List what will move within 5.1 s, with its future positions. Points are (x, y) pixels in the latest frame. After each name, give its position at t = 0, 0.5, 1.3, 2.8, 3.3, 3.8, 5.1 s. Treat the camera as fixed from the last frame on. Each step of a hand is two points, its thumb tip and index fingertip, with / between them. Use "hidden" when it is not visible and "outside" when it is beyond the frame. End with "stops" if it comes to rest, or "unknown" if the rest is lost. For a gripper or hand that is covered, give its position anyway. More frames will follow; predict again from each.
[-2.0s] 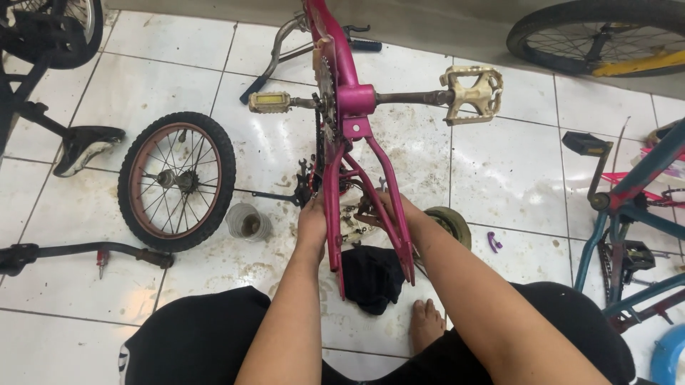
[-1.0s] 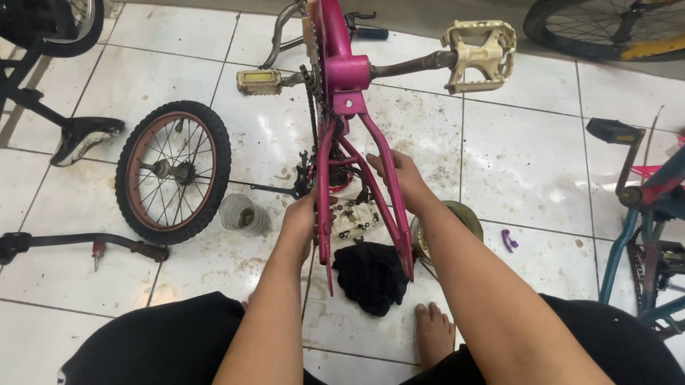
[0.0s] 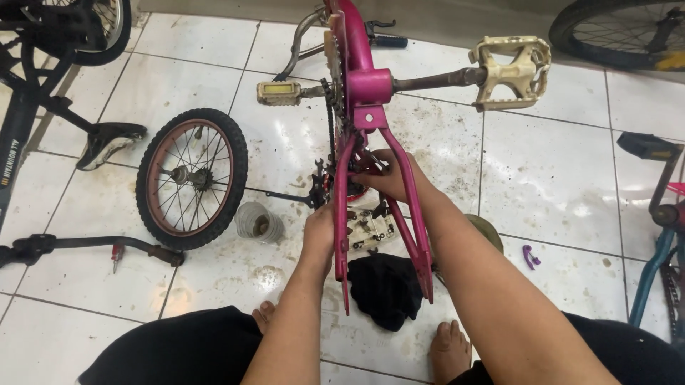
right hand: (358, 184)/(362, 168) (353, 181)/(359, 163) (356, 174)/(355, 168) stops

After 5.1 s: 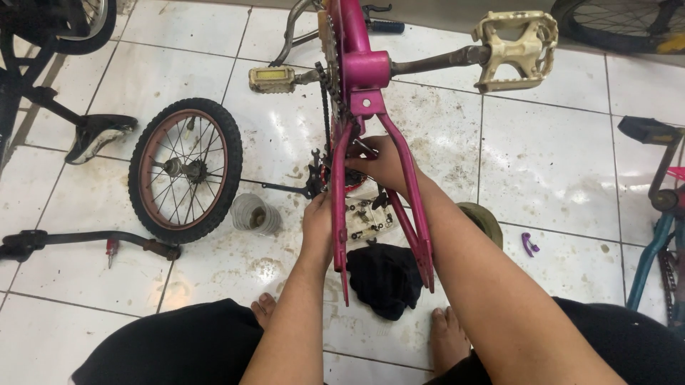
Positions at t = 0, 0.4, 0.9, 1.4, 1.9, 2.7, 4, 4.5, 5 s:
metal brake caliper: (362, 182) (362, 181) (366, 179) (366, 180) (368, 183) (368, 186) (370, 182) (364, 213) (375, 220)
small silver wrench: (365, 149) (362, 150) (367, 151) (365, 149) (367, 153) (370, 156) (379, 152) (401, 164) (413, 196)
left hand: (329, 190)/(339, 197) (328, 189)/(339, 197) (331, 191)/(340, 196) (334, 192)/(342, 198) (334, 194)/(343, 199) (343, 192)/(352, 199) (335, 192)/(347, 203) (334, 204)/(346, 216) (351, 221)/(357, 236)
right hand: (346, 169)/(352, 157) (348, 168)/(353, 160) (357, 168)/(353, 159) (351, 167)/(356, 153) (355, 169)/(359, 159) (358, 171)/(361, 160) (369, 157)/(367, 152) (397, 177)/(390, 176) (412, 223)/(410, 235)

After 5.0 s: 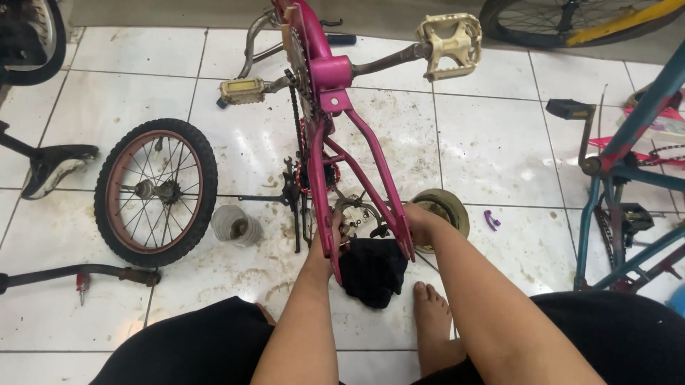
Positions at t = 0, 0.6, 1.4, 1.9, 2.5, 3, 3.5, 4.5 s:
metal brake caliper: (355, 206) (375, 225) (351, 215) (355, 215) (357, 220) (361, 217) (361, 219) (365, 233)
small silver wrench: (386, 180) (404, 214) (401, 231) (408, 222) (410, 224) (410, 229) (411, 230) (407, 241)
left hand: (333, 210)/(340, 223) (371, 209)/(376, 228) (346, 222)/(359, 235) (341, 221)/(355, 239) (341, 218)/(366, 226) (352, 214)/(353, 215) (360, 214)/(358, 220) (318, 217)/(358, 204)
right hand: (389, 207)/(389, 218) (404, 222)/(417, 245) (391, 232)/(398, 244) (389, 231)/(403, 237) (392, 239)/(406, 239) (394, 244)/(404, 242) (397, 250)/(398, 244) (394, 255)/(399, 249)

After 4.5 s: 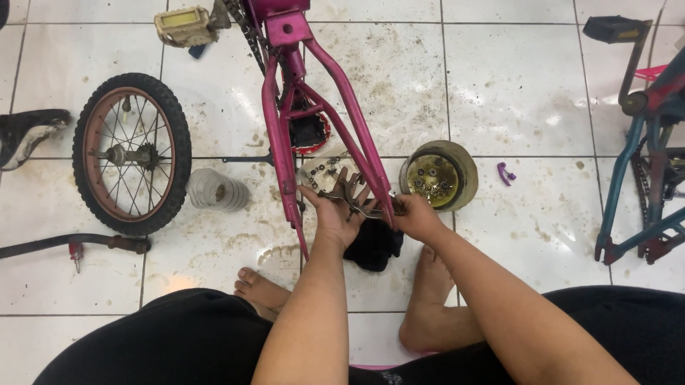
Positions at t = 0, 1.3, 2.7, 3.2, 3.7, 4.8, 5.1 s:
metal brake caliper: (349, 200) (358, 210) (376, 198) (373, 197) (370, 199) (359, 194) (347, 192)
small silver wrench: (397, 206) hidden (405, 193) (406, 194) (405, 196) hidden hidden
left hand: (292, 186)/(340, 168) (313, 185)/(352, 179) (362, 185)/(365, 192) (355, 184)/(363, 198) (348, 187)/(366, 197) (338, 188)/(364, 203) (328, 189)/(354, 201)
right hand: (383, 222)/(390, 215) (382, 232)/(390, 224) (390, 205)/(392, 220) (383, 206)/(391, 220) (383, 211)/(393, 225) (383, 198)/(387, 220) (391, 190)/(391, 221)

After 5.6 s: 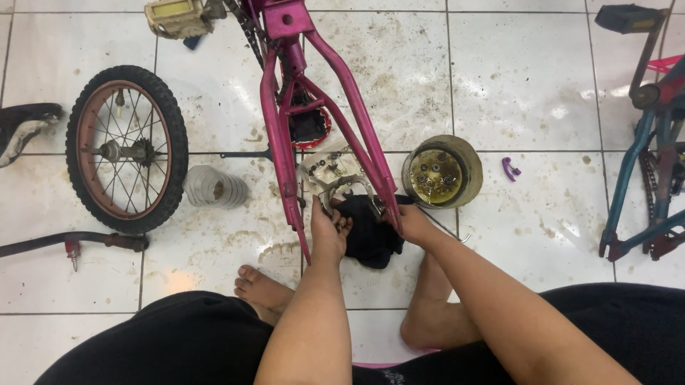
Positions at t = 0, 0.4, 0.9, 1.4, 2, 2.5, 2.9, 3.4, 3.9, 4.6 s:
metal brake caliper: (346, 185) (342, 190) (355, 198) (401, 163) (394, 198) (383, 201) (391, 189) (392, 190) (392, 187) (390, 179)
small silver wrench: hidden (372, 206) (393, 187) (420, 163) (408, 204) (398, 188) hidden hidden hidden hidden
left hand: (312, 196)/(337, 203) (306, 203)/(329, 208) (330, 198)/(346, 212) (370, 163)/(385, 168) (385, 170)/(397, 178) (363, 162)/(390, 169) (382, 167)/(398, 173) (395, 167)/(404, 171) (407, 167)/(408, 168) (425, 189)/(415, 186)
right hand: (383, 217)/(385, 223) (377, 219)/(374, 223) (381, 193)/(373, 196) (407, 170)/(406, 176) (401, 182)/(394, 183) (396, 186)/(396, 187) (395, 188)/(391, 188) (410, 180)/(397, 190) (407, 182)/(397, 191) (408, 187)/(399, 199)

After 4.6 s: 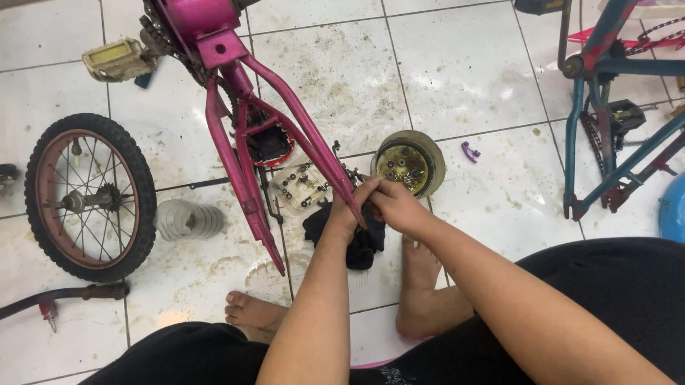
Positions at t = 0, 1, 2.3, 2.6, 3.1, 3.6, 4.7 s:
metal brake caliper: (351, 182) (347, 182) (350, 181) (348, 181) (350, 188) (357, 170) (367, 163)
left hand: (385, 186)/(377, 185) (377, 167)/(343, 167) (376, 181)/(354, 173) (352, 168)/(356, 177) (357, 175)/(351, 163) (350, 182)/(341, 162) (351, 187)/(345, 154)
right hand: (370, 187)/(363, 200) (372, 195)/(367, 198) (372, 185)/(367, 194) (361, 178)/(359, 189) (361, 186)/(364, 193) (375, 161)/(366, 167) (378, 180)/(377, 191)

